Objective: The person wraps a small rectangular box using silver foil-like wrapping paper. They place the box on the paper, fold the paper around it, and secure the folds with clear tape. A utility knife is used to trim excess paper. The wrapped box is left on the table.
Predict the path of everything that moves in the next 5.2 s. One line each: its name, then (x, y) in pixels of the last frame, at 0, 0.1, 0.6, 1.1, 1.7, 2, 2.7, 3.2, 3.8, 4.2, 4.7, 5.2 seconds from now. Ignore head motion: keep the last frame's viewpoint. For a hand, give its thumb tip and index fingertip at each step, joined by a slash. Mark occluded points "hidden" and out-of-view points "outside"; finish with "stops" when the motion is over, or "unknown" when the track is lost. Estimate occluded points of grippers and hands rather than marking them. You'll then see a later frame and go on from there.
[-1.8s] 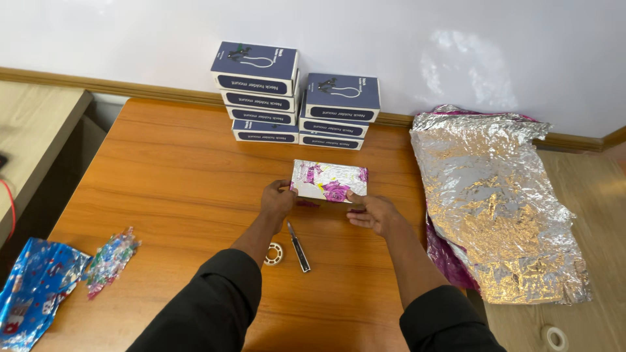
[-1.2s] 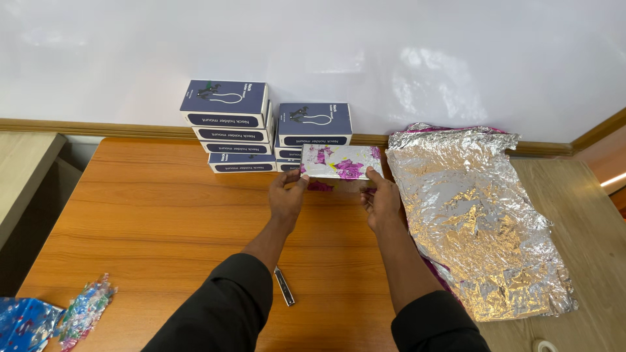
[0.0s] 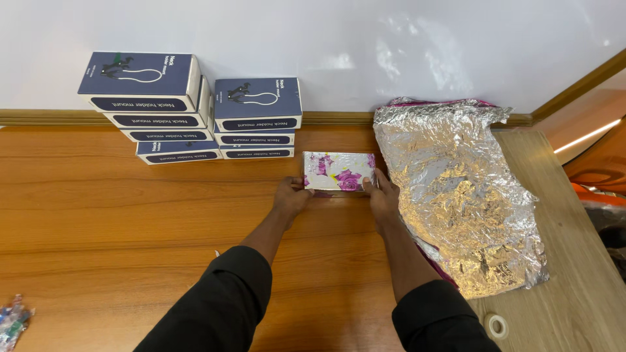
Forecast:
box wrapped in silver floral paper: (338, 173) (341, 170) (338, 142) (336, 138) stops
left hand: (313, 190)/(303, 181) (314, 191)/(305, 181) (317, 190)/(303, 160) (318, 185)/(300, 157) (295, 201)/(285, 184) (280, 212)/(272, 195) (235, 225)/(232, 209) (203, 197)/(182, 169) (179, 143)/(146, 109) (187, 134)/(188, 112) (237, 136)/(213, 96) (227, 142)/(215, 105)
right hand: (366, 184)/(377, 174) (361, 183)/(377, 167) (354, 175)/(361, 159) (341, 179)/(358, 151) (316, 201)/(323, 190) (302, 212)/(310, 203) (260, 223)/(273, 212) (244, 176)/(272, 166) (200, 131)/(246, 115) (244, 115)/(271, 104) (258, 118)/(279, 100) (276, 115)/(308, 105)

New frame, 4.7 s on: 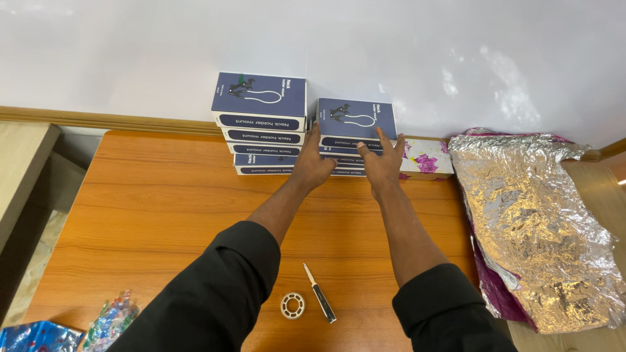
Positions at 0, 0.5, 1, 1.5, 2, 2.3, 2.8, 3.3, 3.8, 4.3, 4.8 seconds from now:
blue neck holder mount box: (356, 122) (356, 125) (365, 164) (389, 202) (379, 172) (364, 173) (314, 207) (236, 232) (210, 222) (184, 222) (179, 221)
left hand: (335, 161)/(314, 121) (327, 166)/(314, 130) (332, 164)/(322, 170) (358, 198)/(353, 189) (348, 175)/(335, 184) (341, 193)/(328, 189) (280, 207)/(281, 212) (205, 243)/(194, 240) (228, 258)/(206, 227) (207, 256)/(202, 232) (235, 257)/(232, 232)
right hand: (359, 146)/(377, 129) (376, 144)/(402, 136) (401, 171)/(410, 179) (425, 216)/(421, 217) (425, 188)/(421, 187) (400, 180)/(401, 174) (350, 203)/(354, 202) (271, 240)/(280, 218) (237, 278)/(236, 235) (222, 280)/(207, 236) (239, 264)/(238, 234)

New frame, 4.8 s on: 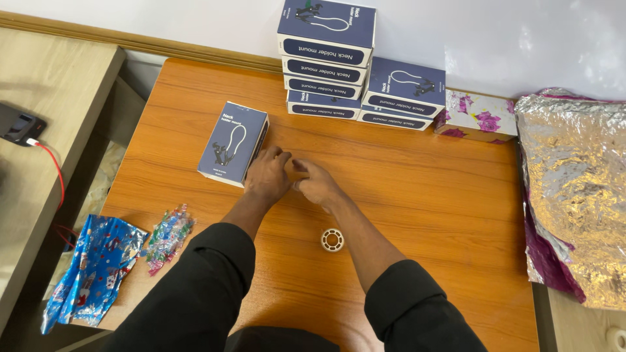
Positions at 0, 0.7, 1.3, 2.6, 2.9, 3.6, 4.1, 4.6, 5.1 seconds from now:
silver foil wrapping sheet with torn edge: (583, 198) (583, 198) (583, 198) (603, 196) (605, 196) outside (592, 221) (441, 175) (421, 178)
left hand: (290, 179)/(290, 155) (388, 180)/(396, 175) (471, 204)/(477, 202) (510, 233)/(509, 216) (514, 243)/(513, 225) (539, 205)/(526, 204) (481, 181)/(479, 179) (371, 168)/(372, 165) (363, 186)/(346, 174)
right hand: (295, 185)/(294, 159) (432, 189)/(433, 184) (533, 240)/(537, 233) (545, 241)/(554, 243) (572, 241)/(574, 242) (614, 208)/outside (487, 215)/(498, 214) (442, 225)/(450, 216) (387, 231)/(397, 211)

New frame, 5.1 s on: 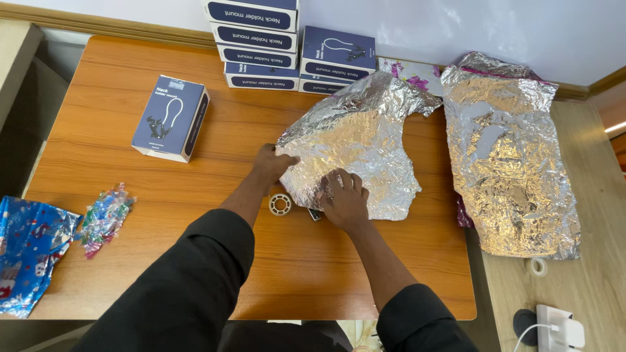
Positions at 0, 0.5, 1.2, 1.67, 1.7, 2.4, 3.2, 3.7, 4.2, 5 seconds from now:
silver foil wrapping sheet with torn edge: (352, 147) (339, 132) (332, 128) (327, 135) (325, 134) (314, 129) (301, 141) (301, 145) (309, 167) (305, 199)
clear tape roll with white spoked core: (280, 204) (280, 204) (275, 207) (308, 229) (309, 230) (349, 240) (398, 227) (399, 231) (410, 234) (410, 234)
black-handled knife: (313, 210) (295, 196) (290, 198) (311, 212) (312, 212) (358, 223) (426, 221) (423, 229) (430, 237) (430, 237)
left hand: (295, 157)/(281, 148) (280, 152)/(276, 139) (276, 154)/(274, 141) (271, 181)/(259, 155) (270, 182)/(258, 156) (304, 222)/(313, 196) (306, 229)/(309, 204) (303, 229)/(305, 210) (305, 254)/(311, 238) (265, 253)/(249, 208)
right hand: (319, 197)/(328, 177) (299, 203)/(298, 193) (276, 207)/(286, 200) (309, 225)/(308, 217) (311, 226)/(309, 219) (351, 235)/(355, 230) (415, 237)/(427, 219) (395, 242)/(400, 232) (336, 240)/(344, 218) (299, 258)/(320, 205)

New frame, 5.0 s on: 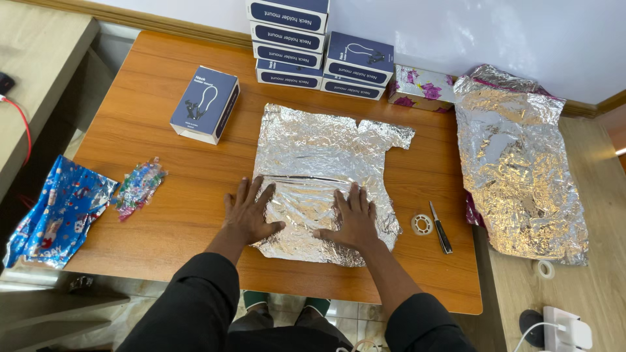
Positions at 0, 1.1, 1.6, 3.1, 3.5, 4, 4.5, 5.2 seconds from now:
silver foil wrapping sheet with torn edge: (323, 183) (312, 204) (312, 203) (310, 195) (309, 197) (310, 194) (313, 196) (310, 191)
left hand: (284, 226)/(272, 185) (303, 185)/(302, 153) (305, 195)/(296, 145) (309, 179)/(302, 155) (299, 186)/(297, 165) (293, 187)/(289, 164) (274, 187)/(261, 161) (261, 200)/(241, 176)
right hand: (313, 234)/(335, 190) (316, 186)/(327, 165) (319, 173)/(328, 152) (313, 177)/(323, 161) (311, 186)/(326, 165) (312, 204)/(331, 182) (313, 214)/(335, 190) (313, 214)/(332, 187)

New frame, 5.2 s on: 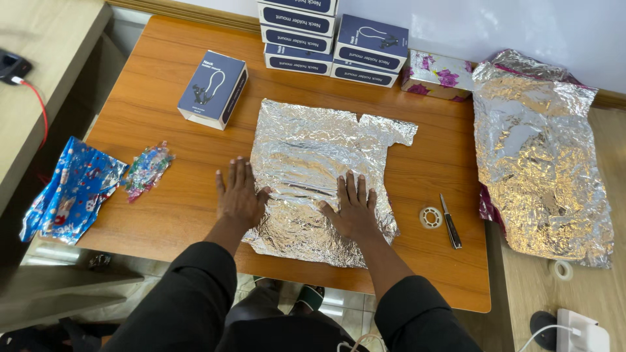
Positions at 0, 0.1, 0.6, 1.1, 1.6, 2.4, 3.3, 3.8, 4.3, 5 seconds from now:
blue neck holder mount box: (213, 90) (213, 90) (213, 90) (213, 90) (213, 90) (213, 90) (213, 90) (214, 89) (227, 102) (282, 137)
left hand: (269, 187)/(250, 161) (287, 197)/(273, 167) (308, 217)/(296, 184) (272, 213)/(264, 185) (293, 235)/(291, 205) (284, 209)/(274, 182) (236, 135)/(231, 123) (207, 102)/(170, 94) (204, 104)/(201, 117) (241, 115)/(239, 122)
right hand: (321, 204)/(341, 177) (322, 203)/(342, 177) (324, 224)/(345, 199) (325, 222)/(346, 199) (311, 235)/(332, 212) (321, 209)/(345, 197) (268, 140)/(278, 133) (231, 133)/(246, 119) (239, 115)/(247, 122) (320, 137)/(321, 137)

